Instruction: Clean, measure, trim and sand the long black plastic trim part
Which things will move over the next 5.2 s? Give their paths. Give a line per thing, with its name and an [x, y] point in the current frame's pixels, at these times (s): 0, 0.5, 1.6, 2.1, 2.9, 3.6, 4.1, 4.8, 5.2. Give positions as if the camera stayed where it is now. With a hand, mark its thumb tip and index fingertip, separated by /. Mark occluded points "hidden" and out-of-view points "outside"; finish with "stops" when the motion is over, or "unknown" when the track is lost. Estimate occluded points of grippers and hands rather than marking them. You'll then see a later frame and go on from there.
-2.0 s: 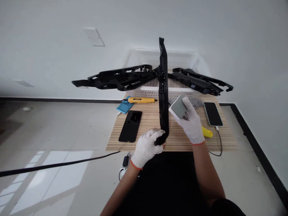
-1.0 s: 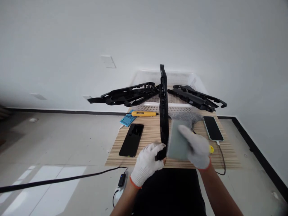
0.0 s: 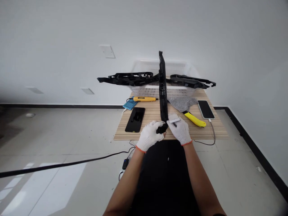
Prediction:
long black plastic trim part: [163, 93] [163, 91] [169, 88] [169, 89] [160, 89] stops
grey and white sanding block: [174, 121] [173, 123] [178, 101] [168, 108] [168, 101] [166, 105] [177, 97] [170, 110] [171, 121]
left hand: [163, 133]/[164, 124] [163, 133]/[164, 124] [164, 131]/[165, 124] [163, 132]/[164, 126] [161, 131]/[161, 124] [161, 130]/[161, 123] [160, 131]/[161, 124] [159, 132]/[160, 125] [157, 135]/[162, 125]
right hand: [169, 120]/[169, 119] [172, 125]/[177, 117] [175, 105]/[175, 98] [171, 107]/[170, 104] [171, 103]/[175, 90] [169, 110]/[164, 109] [173, 103]/[172, 102] [169, 119]/[171, 110] [172, 120]/[171, 123]

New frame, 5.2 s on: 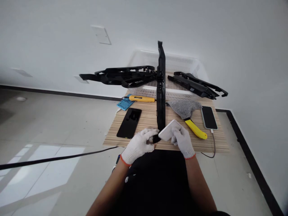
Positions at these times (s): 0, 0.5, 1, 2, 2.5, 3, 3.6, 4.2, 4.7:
grey and white sanding block: [170, 131] [168, 130] [166, 134] [160, 135] [157, 138] [179, 127] [154, 141] [167, 131] [166, 130]
left hand: [152, 143]/[158, 133] [156, 142]/[159, 131] [157, 144]/[161, 132] [156, 139]/[158, 133] [156, 139]/[157, 132] [158, 138]/[157, 131] [156, 140]/[157, 133] stops
right hand: [170, 130]/[169, 132] [171, 129]/[170, 128] [170, 134]/[173, 120] [164, 132]/[167, 121] [162, 134]/[165, 122] [188, 131]/[181, 127] [157, 138]/[169, 143] [164, 133]/[173, 141] [164, 133]/[174, 140]

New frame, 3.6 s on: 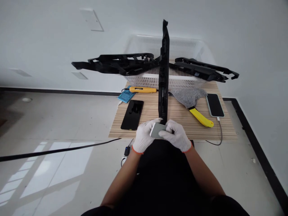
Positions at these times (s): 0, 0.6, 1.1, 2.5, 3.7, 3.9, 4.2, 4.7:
long black plastic trim part: [164, 77] [163, 79] [158, 78] [163, 81] [163, 80] [164, 83] [162, 83] [161, 82]
grey and white sanding block: [159, 131] [171, 120] [170, 120] [175, 116] [167, 109] [167, 109] [173, 99] hidden
left hand: [161, 130]/[161, 123] [160, 131]/[161, 124] [161, 130]/[161, 125] [162, 131]/[157, 128] [159, 130]/[153, 129] stops
right hand: [162, 128]/[174, 132] [168, 122]/[178, 129] [168, 122]/[179, 129] [178, 120]/[173, 110] [165, 107]/[162, 104] [167, 99]/[162, 93] [169, 95]/[167, 89] unknown

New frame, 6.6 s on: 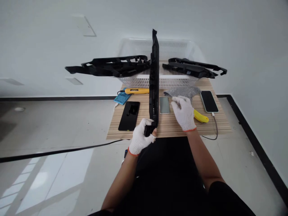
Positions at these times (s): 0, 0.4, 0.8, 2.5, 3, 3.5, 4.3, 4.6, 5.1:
long black plastic trim part: [154, 83] [155, 83] [159, 84] [131, 98] [112, 113] [95, 103] [97, 104] [102, 103] [102, 101]
yellow corded rotary tool: [138, 91] [138, 91] [138, 91] [62, 119] outside [51, 120] [69, 120] [73, 120] [78, 119]
left hand: [155, 130]/[150, 127] [157, 134]/[149, 115] [159, 139]/[156, 113] [67, 134]/[63, 126] [37, 143]/[24, 141] [63, 130]/[51, 126] [75, 129]/[65, 123] [76, 130]/[67, 122] [79, 134]/[74, 119]
right hand: [171, 104]/[171, 100] [153, 125]/[158, 110] [156, 132]/[155, 127] [189, 163]/[184, 147] [144, 117]/[143, 115] [125, 101]/[129, 103] [124, 101]/[127, 104] [122, 100]/[124, 102] [113, 98]/[118, 100]

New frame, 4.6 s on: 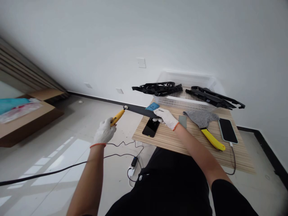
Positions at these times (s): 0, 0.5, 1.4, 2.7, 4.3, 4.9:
long black plastic trim part: [140, 111] [141, 109] [137, 113] [143, 113] [145, 118] [141, 112]
yellow corded rotary tool: [117, 118] [122, 118] [124, 120] [123, 117] [118, 118] [128, 127]
left hand: [115, 125]/[112, 118] [117, 129]/[118, 117] [119, 131]/[120, 118] [118, 127]/[118, 115] [116, 125]/[115, 117] [123, 138]/[126, 123]
right hand: [153, 111]/[154, 114] [148, 109]/[150, 111] [141, 112]/[143, 114] [148, 113]/[151, 116] [155, 120]/[155, 121] [147, 111]/[149, 114]

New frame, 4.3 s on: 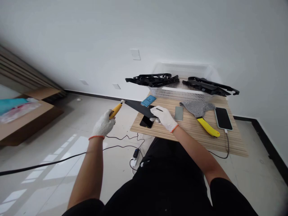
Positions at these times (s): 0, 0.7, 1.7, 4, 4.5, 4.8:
long black plastic trim part: [140, 108] [137, 103] [142, 102] hidden [190, 102] [191, 102]
yellow corded rotary tool: [116, 111] [125, 118] [125, 116] [148, 96] [161, 99] [161, 99]
left hand: [114, 118]/[112, 110] [120, 129]/[123, 115] [120, 127]/[123, 113] [141, 100]/[142, 95] [148, 101]/[145, 98] [146, 106]/[146, 102]
right hand: [150, 110]/[150, 111] [143, 102]/[145, 106] [148, 103]/[149, 106] unknown

